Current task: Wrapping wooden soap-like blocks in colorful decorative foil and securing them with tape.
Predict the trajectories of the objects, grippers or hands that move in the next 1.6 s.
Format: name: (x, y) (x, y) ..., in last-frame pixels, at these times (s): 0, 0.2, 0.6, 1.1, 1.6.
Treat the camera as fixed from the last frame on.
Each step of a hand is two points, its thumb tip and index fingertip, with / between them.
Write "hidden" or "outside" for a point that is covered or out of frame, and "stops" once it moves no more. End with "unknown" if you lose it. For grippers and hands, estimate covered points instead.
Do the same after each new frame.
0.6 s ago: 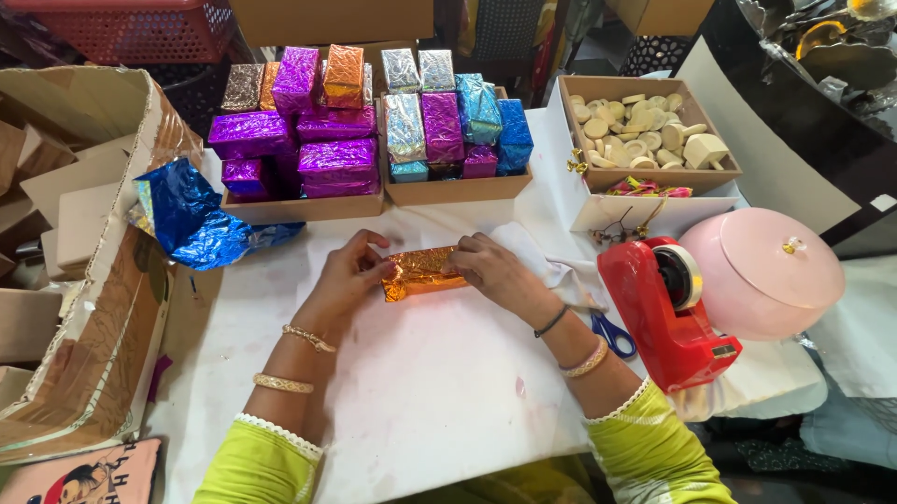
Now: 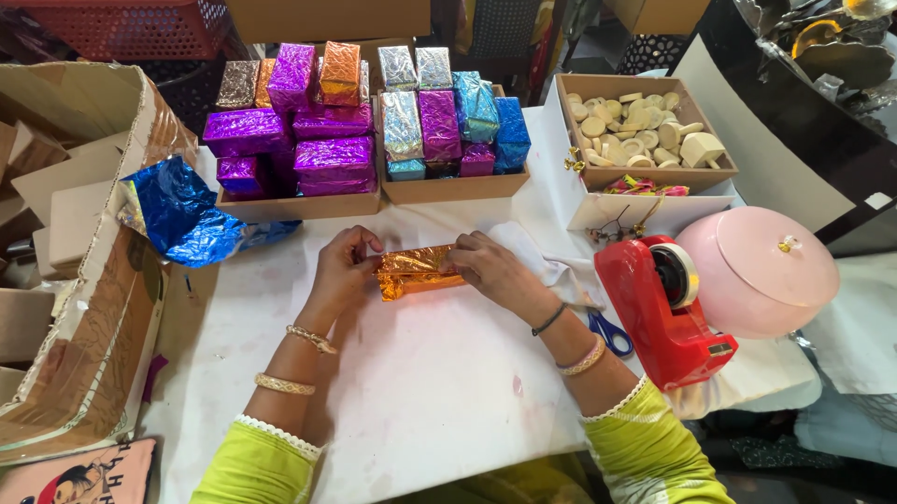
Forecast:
left hand: (378, 262)/(375, 251) (372, 252)/(373, 245) (404, 281)/(407, 270) stops

